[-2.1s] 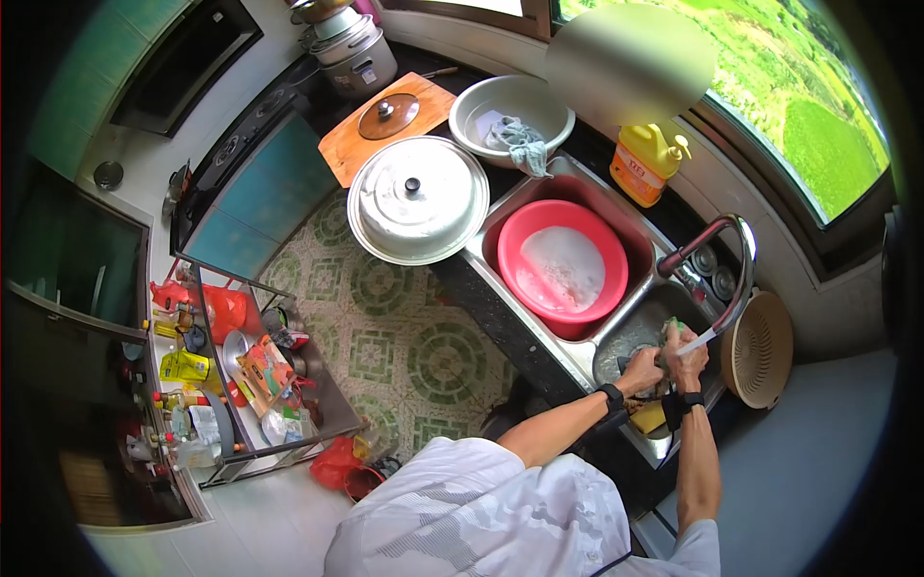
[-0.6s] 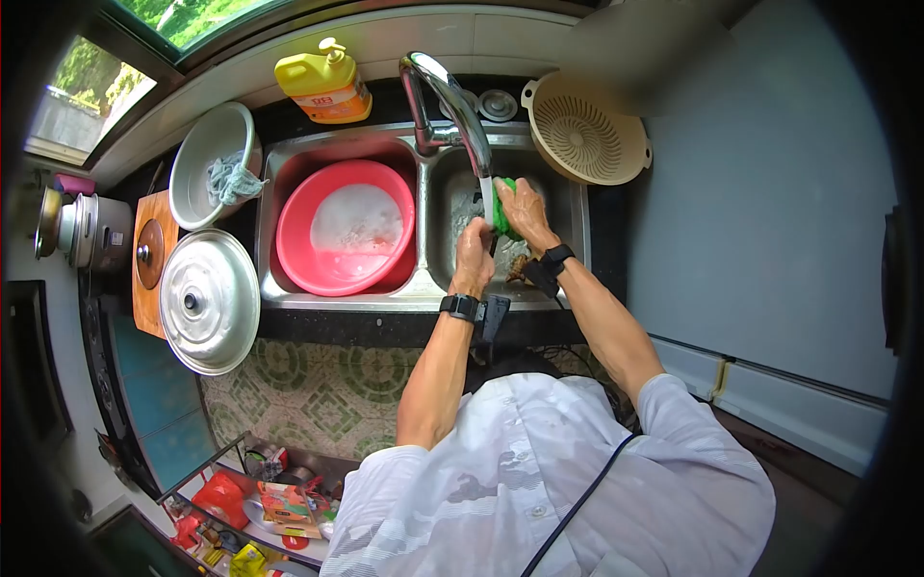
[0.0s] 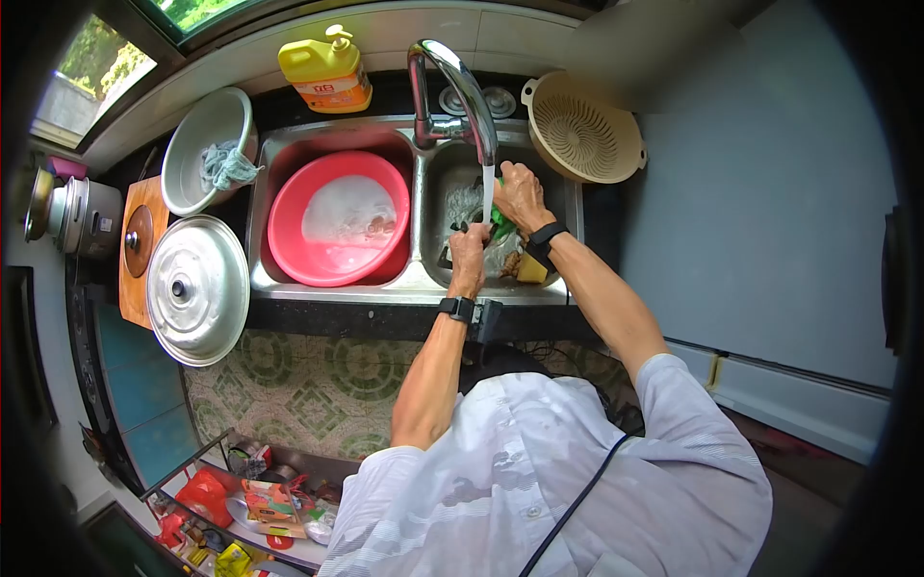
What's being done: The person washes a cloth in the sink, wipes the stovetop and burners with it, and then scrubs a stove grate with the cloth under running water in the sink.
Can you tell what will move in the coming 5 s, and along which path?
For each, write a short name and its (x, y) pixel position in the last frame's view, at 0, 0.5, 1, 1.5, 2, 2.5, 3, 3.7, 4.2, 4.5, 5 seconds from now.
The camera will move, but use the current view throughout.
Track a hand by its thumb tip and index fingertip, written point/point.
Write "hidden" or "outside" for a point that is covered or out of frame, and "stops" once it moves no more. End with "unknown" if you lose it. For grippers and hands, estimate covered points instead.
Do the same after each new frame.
green cloth: (500, 219) (499, 228) (459, 199) (505, 224) (460, 191) (469, 188) (494, 203) (482, 208) (495, 204) (492, 212) (495, 203)
black stove grate: (476, 231) (483, 238) (494, 220) (477, 238) (475, 231) (473, 223) (470, 227) (474, 219) (479, 221) (474, 230) (468, 233)
left hand: (482, 229)/(490, 234) (481, 230)/(475, 220) (492, 229)/(489, 234) (503, 228)/(502, 228) (485, 219)/(480, 207) (505, 221)/(490, 211) (507, 224)/(495, 230) (490, 216)/(493, 211) (497, 223)/(497, 227) (466, 204)/(482, 233) (458, 219)/(473, 232)
right hand: (496, 181)/(507, 179) (495, 198)/(504, 202) (453, 197)/(460, 186) (470, 194)/(484, 203) (470, 202)/(475, 198) (489, 174)/(488, 187) (499, 212)/(487, 193) (479, 206)/(487, 191) (507, 176)/(504, 182) (486, 202)/(502, 197) (492, 173)/(506, 178)

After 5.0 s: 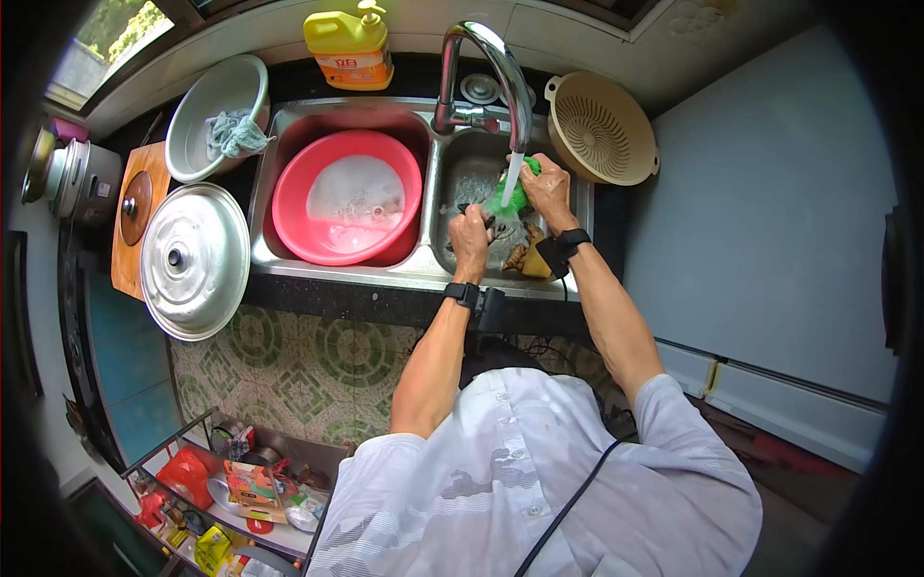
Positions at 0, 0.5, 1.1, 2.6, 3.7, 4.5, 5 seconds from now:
green cloth: (511, 193) (506, 209) (517, 207) (499, 214) (524, 181) (516, 196) (515, 214)
black stove grate: (482, 221) (475, 221) (478, 232) (488, 226) (509, 222) (494, 214) (484, 219)
left hand: (474, 206)/(487, 221) (486, 230)/(484, 205) (491, 224)/(493, 202) (509, 216)/(496, 220) (519, 218)/(510, 213) (508, 217)/(498, 233) (479, 214)/(468, 219)
right hand: (512, 163)/(523, 170) (516, 183)/(523, 183) (521, 185)/(525, 189) (498, 196)/(498, 190) (541, 154)/(534, 157) (532, 171)/(542, 180) (514, 184)/(516, 175)

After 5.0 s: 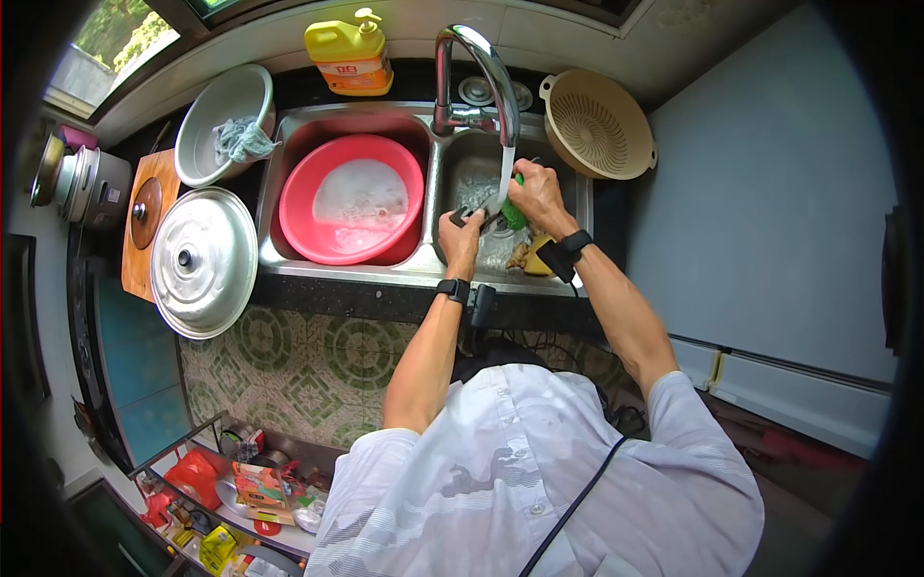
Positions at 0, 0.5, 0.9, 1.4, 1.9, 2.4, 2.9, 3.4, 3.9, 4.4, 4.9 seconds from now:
green cloth: (513, 211) (507, 223) (482, 198) (513, 222) (496, 191) (536, 175) (514, 196) (520, 200) (497, 224) (510, 210) (526, 194)
black stove grate: (484, 216) (488, 202) (485, 215) (481, 235) (488, 223) (499, 219) (498, 223) (500, 230) (478, 234) (485, 233) (503, 233)
left hand: (479, 212)/(468, 218) (500, 220)/(503, 208) (509, 220)/(509, 218) (522, 231)/(517, 231) (504, 219)/(502, 213) (502, 212)/(501, 220) (492, 212)/(495, 223) (476, 214)/(485, 227) (495, 226)/(492, 221) (500, 227)/(497, 224) (501, 210)/(505, 218)
right hand: (511, 181)/(513, 172) (491, 194)/(498, 194) (491, 194)/(493, 187) (499, 201)/(504, 202) (518, 164)/(522, 176) (545, 150)/(535, 169) (523, 179)/(532, 184) (518, 181)/(527, 180) (493, 201)/(501, 202) (497, 207)/(500, 206) (526, 162)/(525, 173)

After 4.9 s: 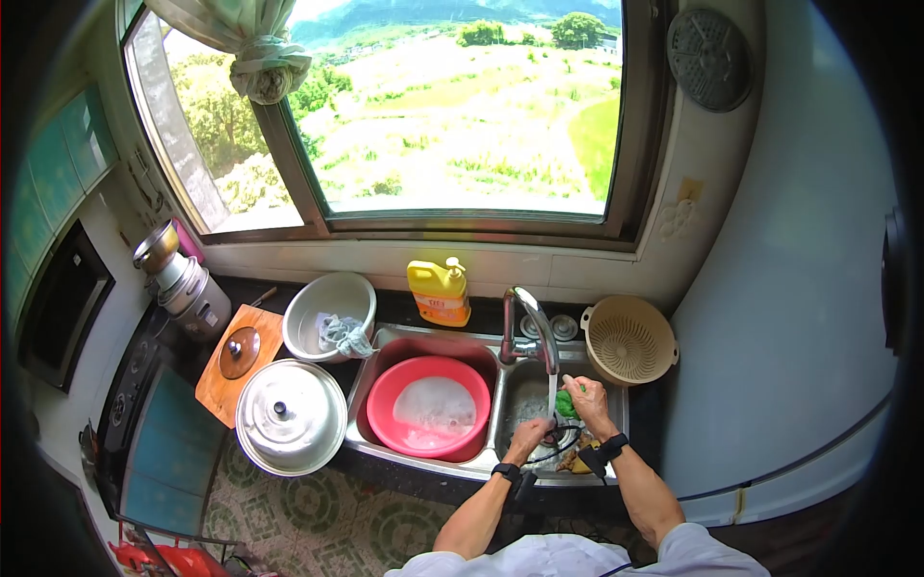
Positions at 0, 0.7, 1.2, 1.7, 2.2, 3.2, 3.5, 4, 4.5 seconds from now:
left hand: (550, 420)/(554, 427) (551, 425)/(548, 430) (551, 425)/(545, 434) (549, 416)/(552, 424) (555, 419)/(555, 428) (531, 435)/(529, 430) (538, 436)/(541, 438) (559, 429)/(553, 437) (543, 418)/(534, 429)
right hand: (567, 382)/(567, 390) (537, 419)/(538, 409) (564, 381)/(567, 394) (561, 394)/(560, 405) (573, 399)/(579, 397) (558, 409)/(561, 406) (538, 415)/(540, 415) (554, 391)/(559, 401) (559, 374)/(560, 385)

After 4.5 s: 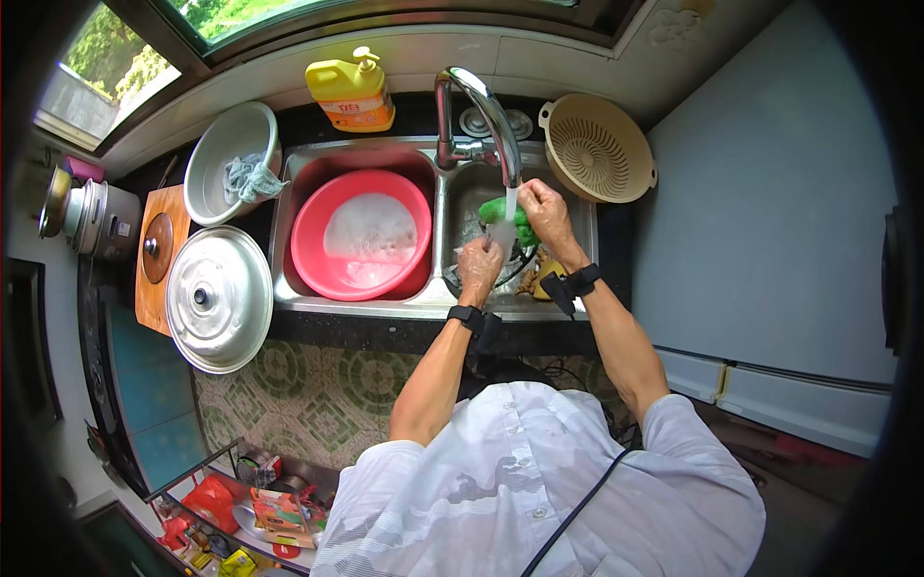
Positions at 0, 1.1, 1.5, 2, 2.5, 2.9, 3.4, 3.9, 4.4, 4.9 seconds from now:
green cloth: (508, 218) (521, 221) (499, 253) (532, 234) (509, 233) (491, 232) (497, 227) (500, 216) (509, 220) (534, 220)
left hand: (498, 239)/(488, 252) (477, 260)/(459, 247) (489, 258)/(490, 257) (506, 251)/(500, 245) (496, 257)/(491, 246) (505, 240)/(505, 246) (513, 250)/(506, 264) (499, 237)/(503, 254) (511, 219)/(512, 213) (513, 233)/(521, 226)
right hand: (518, 187)/(518, 199) (518, 215)/(529, 212) (496, 226)/(505, 223) (528, 209)/(537, 209) (502, 225)/(509, 226) (495, 223)/(507, 224) (494, 205)/(505, 202) (509, 210)/(508, 207) (505, 208)/(506, 208) (542, 212)/(540, 200)

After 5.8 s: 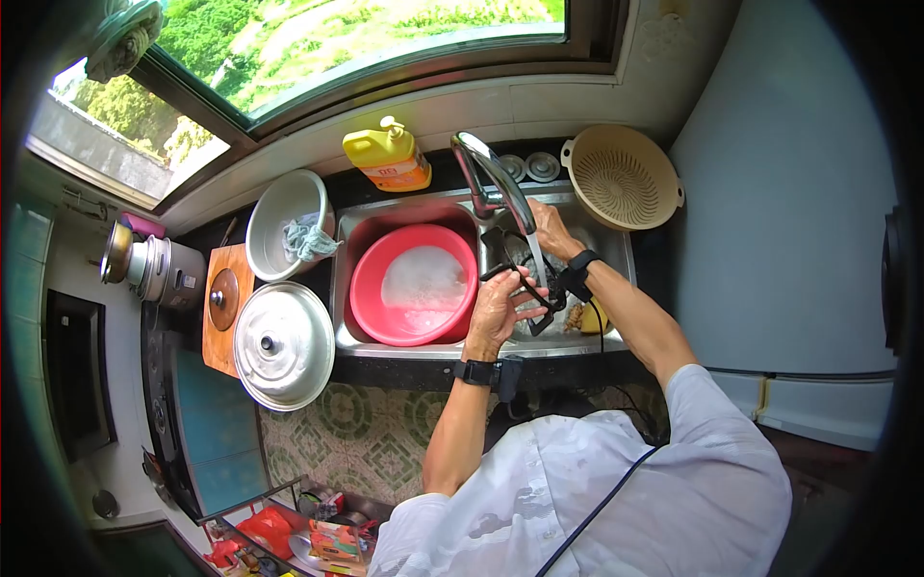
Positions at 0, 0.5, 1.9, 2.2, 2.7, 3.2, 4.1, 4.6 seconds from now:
green cloth: (562, 260) (559, 262) (567, 259) (555, 268) (564, 275) (545, 296) (357, 269) (385, 266)
black stove grate: (525, 290) (521, 283) (479, 278) (456, 280) (430, 294) (385, 285) (385, 329) (384, 321)
left hand: (516, 274)/(524, 273) (507, 273)/(514, 270) (462, 272)/(472, 269) (448, 267)/(458, 264) (416, 278)/(430, 278) (383, 269)/(393, 272) (364, 297)/(370, 296) (367, 291)/(366, 294)
right hand: (520, 215)/(524, 216) (556, 231)/(549, 233) (565, 237)/(565, 246) (556, 268)/(549, 241) (560, 259)/(560, 253) (549, 275)/(550, 263) (351, 239)/(379, 255) (370, 236)/(392, 242)

